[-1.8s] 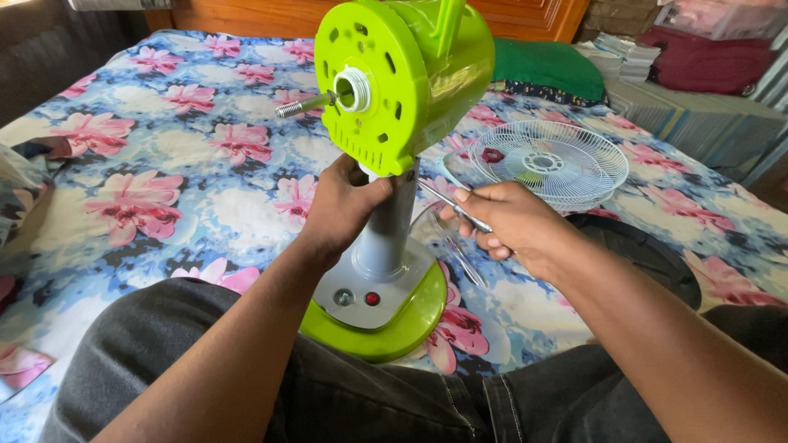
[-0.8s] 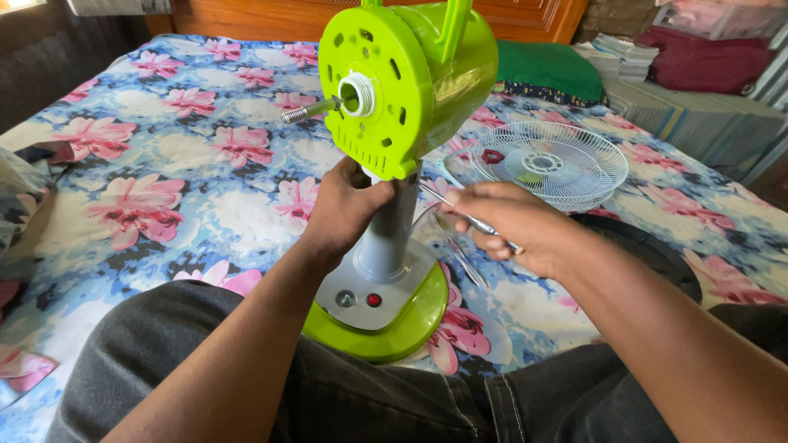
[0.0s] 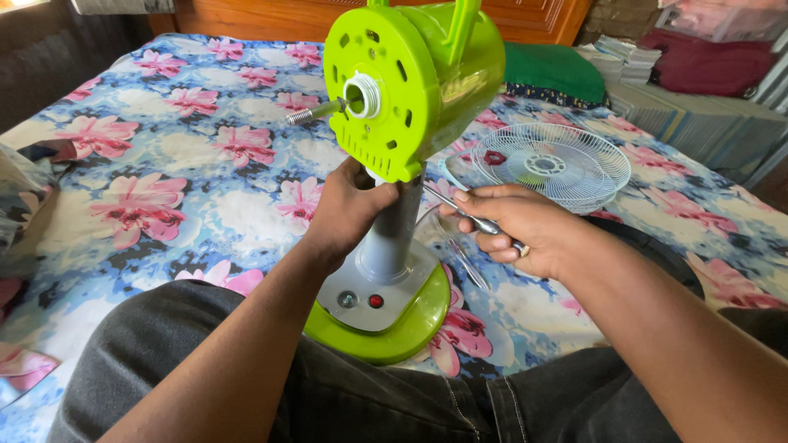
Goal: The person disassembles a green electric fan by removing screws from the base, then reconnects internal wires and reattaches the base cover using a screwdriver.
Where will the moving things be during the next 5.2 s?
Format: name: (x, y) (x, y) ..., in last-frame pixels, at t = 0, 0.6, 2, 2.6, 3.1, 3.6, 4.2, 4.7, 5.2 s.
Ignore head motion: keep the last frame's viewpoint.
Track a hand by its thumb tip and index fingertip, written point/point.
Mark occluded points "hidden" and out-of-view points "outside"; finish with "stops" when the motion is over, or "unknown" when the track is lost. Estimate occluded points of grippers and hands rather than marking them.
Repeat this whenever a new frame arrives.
green electric fan body: (394, 190) (403, 192) (412, 193) (411, 196) (422, 195) (418, 193) (416, 194) stops
metal screwdriver: (478, 221) (484, 231) (454, 203) (454, 211) (459, 207) (460, 208) (462, 210) (489, 237) (477, 225)
left hand: (395, 189)/(396, 165) (402, 197)/(404, 166) (412, 199)/(413, 171) (409, 203)/(415, 179) (415, 202)/(422, 183) stops
right hand: (456, 198)/(443, 219) (468, 215)/(457, 230) (460, 214)/(454, 235) (461, 226)/(460, 236) (464, 215)/(465, 231) (470, 219)/(465, 233) (468, 217)/(468, 229) (477, 225)/(462, 233) (469, 203)/(447, 213)

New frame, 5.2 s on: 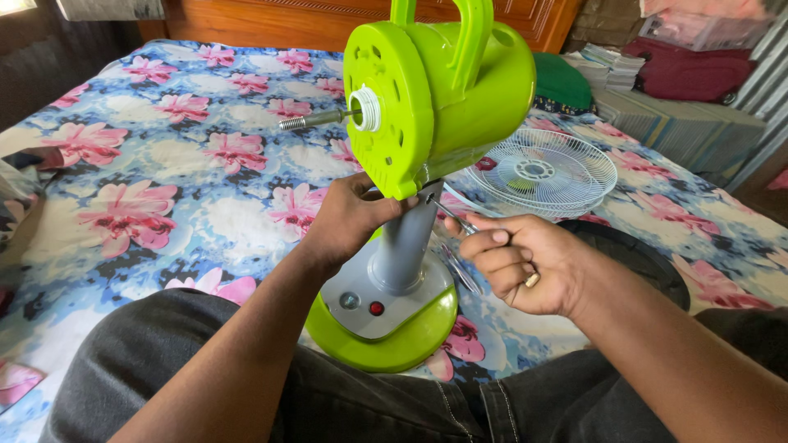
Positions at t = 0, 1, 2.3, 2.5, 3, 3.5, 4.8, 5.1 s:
metal screwdriver: (473, 231) (459, 218) (442, 216) (460, 241) (472, 245) (479, 249) (482, 251) (488, 248)
left hand: (411, 204)/(412, 188) (411, 203)/(411, 188) (403, 210)/(411, 189) (402, 211)/(409, 189) (404, 211)/(414, 195) (405, 214)/(412, 195) (405, 211)/(414, 192) (425, 212)/(414, 182)
right hand: (465, 210)/(444, 219) (466, 233)/(464, 238) (452, 218)/(446, 234) (462, 217)/(456, 229) (455, 221)/(452, 239) (457, 221)/(459, 240) (458, 213)/(460, 225) (466, 222)/(470, 246)

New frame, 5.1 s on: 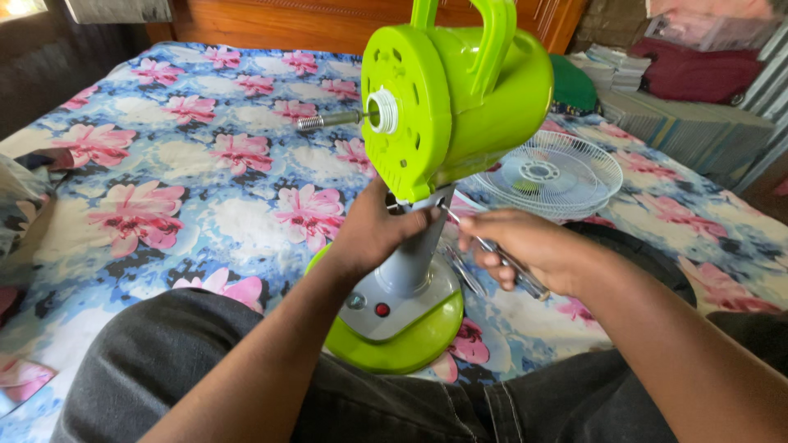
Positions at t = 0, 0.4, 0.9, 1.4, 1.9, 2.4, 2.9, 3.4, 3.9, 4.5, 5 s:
green electric fan body: (417, 204) (413, 208) (374, 167) (280, 158) (300, 192) (325, 212) (329, 211) (351, 213) stops
metal screwdriver: (494, 250) (514, 316) (497, 334) stops
red and black fan wires: hidden hidden hidden (411, 250) (398, 276) (397, 302) (411, 266) (483, 238) (451, 238) (436, 239) (455, 226)
left hand: (431, 216)/(420, 186) (438, 216)/(413, 175) (366, 139)/(347, 127) (230, 139)/(270, 141) (256, 169)/(295, 160) (285, 191)/(309, 202) (290, 203)/(299, 225) (483, 242)/(485, 224) (447, 282)/(443, 260) (441, 281)/(430, 243) (446, 227)/(447, 226)
right hand: (471, 226)/(475, 249) (504, 308)/(503, 310) (491, 275)/(489, 272) (472, 284)/(470, 278) (418, 333)/(405, 295) (437, 231)/(426, 237) (441, 239)/(431, 243) (485, 238)/(470, 246) (482, 247)/(472, 227) (437, 242)/(440, 250) (479, 226)/(472, 221)

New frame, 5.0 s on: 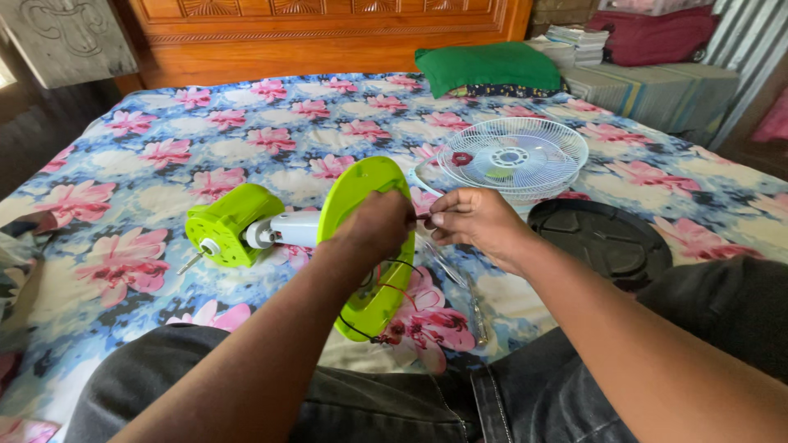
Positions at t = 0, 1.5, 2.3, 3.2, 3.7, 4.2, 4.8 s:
right hand: (439, 217)/(433, 214) (431, 214)/(428, 217) (427, 227)/(434, 238) (438, 213)/(436, 223) (430, 219)/(425, 231) (421, 225)/(424, 209) (435, 219)/(432, 213)

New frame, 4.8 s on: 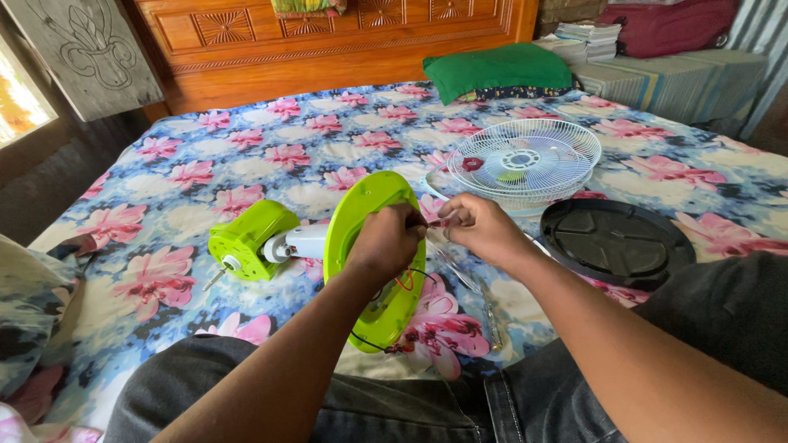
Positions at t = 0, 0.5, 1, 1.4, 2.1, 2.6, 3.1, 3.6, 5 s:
green electric fan body: (319, 242) (319, 242) (319, 242) (333, 247) (322, 255) (339, 247) (315, 251) stops
red and black fan wires: (428, 229) (429, 238) (417, 272) (393, 290) (408, 284) (411, 288) (441, 248) (426, 246) (418, 255)
left hand: (423, 229)/(422, 222) (426, 237)/(429, 232) (382, 237)/(365, 191) (351, 234)/(359, 227) (305, 229)/(320, 218) (332, 235)/(329, 222) (443, 246)/(446, 228) (433, 250)/(425, 245) (410, 251)/(412, 250)
right hand: (445, 228)/(442, 222) (435, 236)/(447, 243) (421, 315)/(424, 328) (390, 353)/(400, 360) (458, 281)/(458, 284) (455, 280)/(452, 275) (475, 255)/(466, 255) (443, 243)/(441, 247) (447, 267)/(442, 271)

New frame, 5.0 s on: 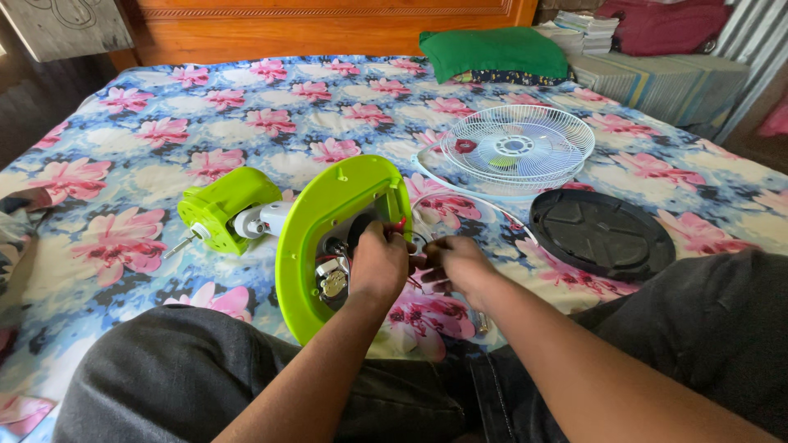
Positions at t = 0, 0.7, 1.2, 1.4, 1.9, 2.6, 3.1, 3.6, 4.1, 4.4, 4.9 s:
left hand: (396, 233)/(399, 232) (410, 236)/(408, 229) (419, 242)/(414, 239) (417, 242)/(412, 239) (416, 244)/(412, 241) (416, 240)/(415, 236) (422, 244)/(422, 243) (417, 236)/(419, 239) (425, 243)/(426, 238) (417, 234)/(418, 231) (420, 237)/(422, 232)
right hand: (432, 251)/(425, 255) (446, 245)/(441, 244) (431, 239)/(420, 240) (431, 236)/(421, 236) (429, 238)/(419, 237) (424, 242)/(421, 240) (436, 247)/(432, 258) (427, 244)/(427, 235) (438, 240)/(441, 256) (442, 243)/(441, 233) (436, 234)/(442, 248)

